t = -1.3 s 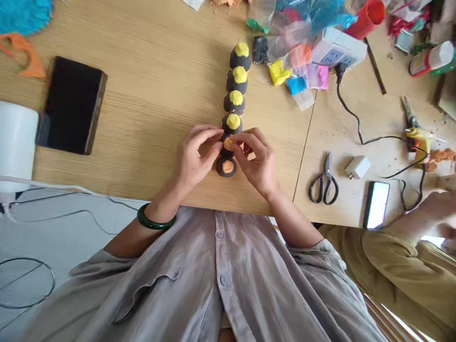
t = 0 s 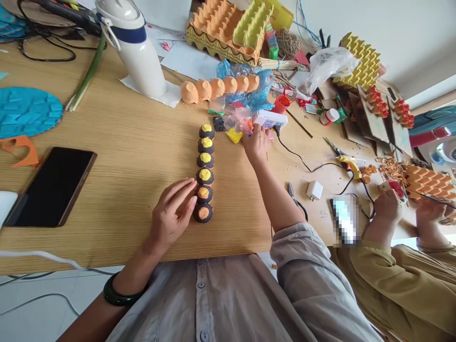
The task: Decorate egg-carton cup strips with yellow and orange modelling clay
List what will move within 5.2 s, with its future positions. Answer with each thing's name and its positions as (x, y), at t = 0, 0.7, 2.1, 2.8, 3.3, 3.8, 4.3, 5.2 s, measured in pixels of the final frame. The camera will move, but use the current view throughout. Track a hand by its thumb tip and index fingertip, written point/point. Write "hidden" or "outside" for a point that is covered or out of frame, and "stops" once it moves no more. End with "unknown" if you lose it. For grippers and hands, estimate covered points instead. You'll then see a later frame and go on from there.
small clear bag of yellow clay: (236, 135) (222, 154) (223, 160) (230, 156) (221, 165) (214, 164) (215, 165) (217, 168)
left hand: (194, 196)/(200, 180) (230, 155)/(224, 156) (232, 162)/(221, 169) (229, 165)/(217, 173) (223, 149)/(214, 159) (214, 143)/(206, 155) (214, 145)/(207, 154) (211, 146)/(209, 158)
right hand: (248, 134)/(250, 126) (225, 168)/(221, 156) (229, 165)/(225, 168) (237, 158)/(230, 154) (229, 167)/(235, 165) (233, 169)/(228, 166) (224, 173)/(209, 166) (206, 183)/(204, 180)

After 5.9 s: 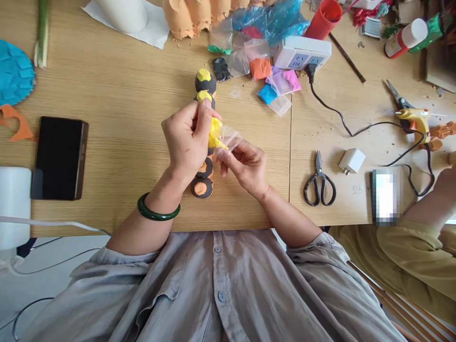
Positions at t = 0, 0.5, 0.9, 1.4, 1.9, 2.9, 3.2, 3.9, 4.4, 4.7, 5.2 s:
small clear bag of yellow clay: (219, 135) (208, 130) (205, 127) (197, 123) (202, 127) (212, 135) (216, 141) (216, 143) (212, 139) (214, 140) (211, 135)
small piece of yellow clay: hidden (230, 139) (231, 140) (233, 130) (237, 137) (239, 156) (242, 153) (242, 154) stops
left hand: (209, 101)/(212, 121) (190, 91)/(202, 116) (183, 86)/(198, 118) (172, 88)/(189, 111) (174, 84)/(196, 114) (208, 93)/(208, 122) (215, 99)/(213, 131) (221, 103)/(220, 133) (210, 93)/(217, 126) (210, 99)/(216, 121) (191, 98)/(210, 116)
right hand: (213, 151)/(214, 154) (224, 145)/(219, 137) (237, 129)/(222, 135) (230, 130)/(228, 131) (238, 121)/(234, 136) (212, 152)/(212, 142) (219, 144)/(217, 153) (214, 149)/(222, 159) (211, 151)/(218, 153) (210, 148)/(219, 152) (209, 147)/(218, 144)

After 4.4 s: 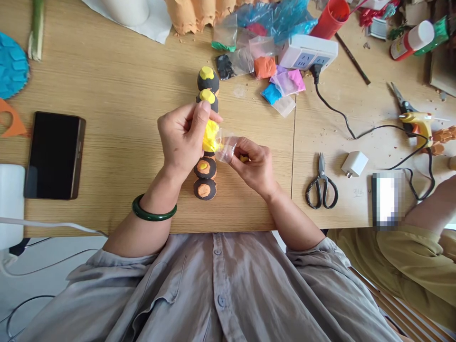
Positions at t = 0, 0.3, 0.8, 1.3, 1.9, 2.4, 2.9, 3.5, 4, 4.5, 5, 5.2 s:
small clear bag of yellow clay: (215, 140) (217, 140) (213, 135) (198, 123) (197, 123) (199, 123) (200, 124) (201, 125) (205, 128) (217, 134) stops
small piece of yellow clay: (244, 159) (244, 158) (243, 158) (245, 141) (242, 126) (246, 132) (241, 130) (250, 136) (244, 146) hidden hidden hidden
left hand: (215, 91)/(220, 126) (214, 97)/(219, 121) (194, 96)/(213, 115) (170, 86)/(195, 104) (175, 81)/(192, 107) (177, 83)/(195, 110) (176, 84)/(196, 109) (178, 78)/(196, 108) (183, 79)/(201, 113) (202, 95)/(213, 118) (197, 94)/(210, 116) (201, 96)/(213, 119)
right hand: (213, 152)/(220, 154) (212, 149)/(221, 153) (211, 148)/(221, 144) (241, 127)/(241, 126) (239, 126)/(240, 127) (241, 107)/(246, 134) (237, 120)/(242, 130) (238, 108)/(249, 137) (237, 130)/(236, 130) (214, 145)/(224, 157) (228, 134)/(237, 154) (228, 133)/(235, 154)

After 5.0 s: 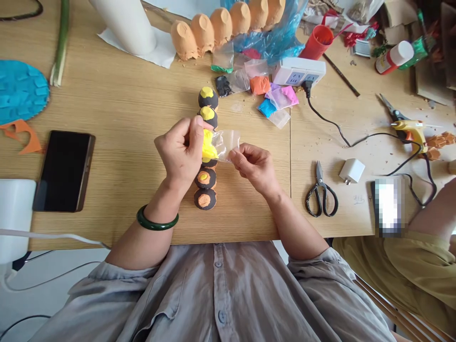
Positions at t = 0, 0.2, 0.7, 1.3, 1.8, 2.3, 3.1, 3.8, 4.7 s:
small clear bag of yellow clay: (217, 145) (217, 147) (216, 160) (221, 172) (224, 172) (215, 172) (236, 76) (238, 80) (238, 80)
left hand: (197, 113)/(209, 130) (200, 115)/(212, 133) (232, 147)/(228, 152) (233, 150)/(229, 156) (226, 145)/(224, 164) (215, 139)/(216, 159) (186, 123)/(199, 127) (182, 117)/(198, 127) (195, 127)/(201, 125)
right hand: (226, 147)/(235, 165) (225, 147)/(233, 165) (220, 160)/(233, 169) (227, 158)/(238, 167) (226, 151)/(239, 158) (209, 151)/(231, 159) (254, 67)/(254, 77) (257, 105)/(261, 91) (215, 143)/(218, 152)

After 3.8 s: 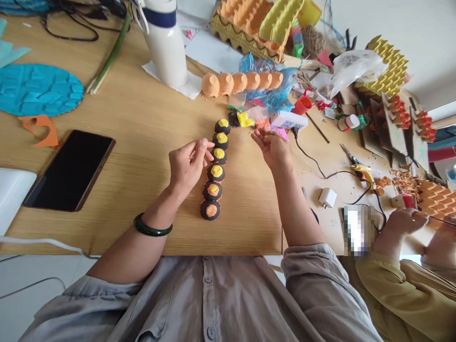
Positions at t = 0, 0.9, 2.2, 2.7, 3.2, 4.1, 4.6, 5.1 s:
left hand: (206, 139)/(214, 147) (212, 147)/(215, 146) (225, 174)/(226, 175) (226, 176)/(229, 175) (223, 178)/(228, 176) (222, 179)/(228, 177) (218, 177)/(223, 174) (216, 176)/(215, 163)
right hand: (259, 138)/(264, 129) (230, 162)/(226, 170) (228, 172)/(225, 187) (229, 172)/(226, 183) (227, 175)/(225, 183) (226, 176)/(225, 186) (228, 172)/(229, 180) (223, 177)/(218, 174)

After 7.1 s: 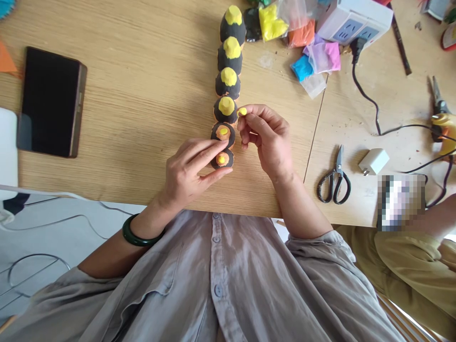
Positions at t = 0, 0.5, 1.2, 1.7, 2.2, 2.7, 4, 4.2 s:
small piece of yellow clay: (242, 111) (232, 116) (232, 124) (229, 127) (226, 131) (225, 133) (234, 125) (234, 125)
left hand: (230, 167)/(231, 145) (223, 123)/(222, 103) (230, 126)/(241, 114) (229, 124)/(234, 124) (224, 129)/(232, 129) (219, 135)/(230, 128) (218, 134)/(215, 116) (224, 113)/(222, 116)
right hand: (239, 101)/(238, 116) (234, 126)/(230, 120) (237, 134)/(234, 129) (236, 139)/(228, 133) (240, 124)/(233, 122) (239, 127)/(228, 127) (238, 124)/(241, 108) (241, 107)/(244, 106)

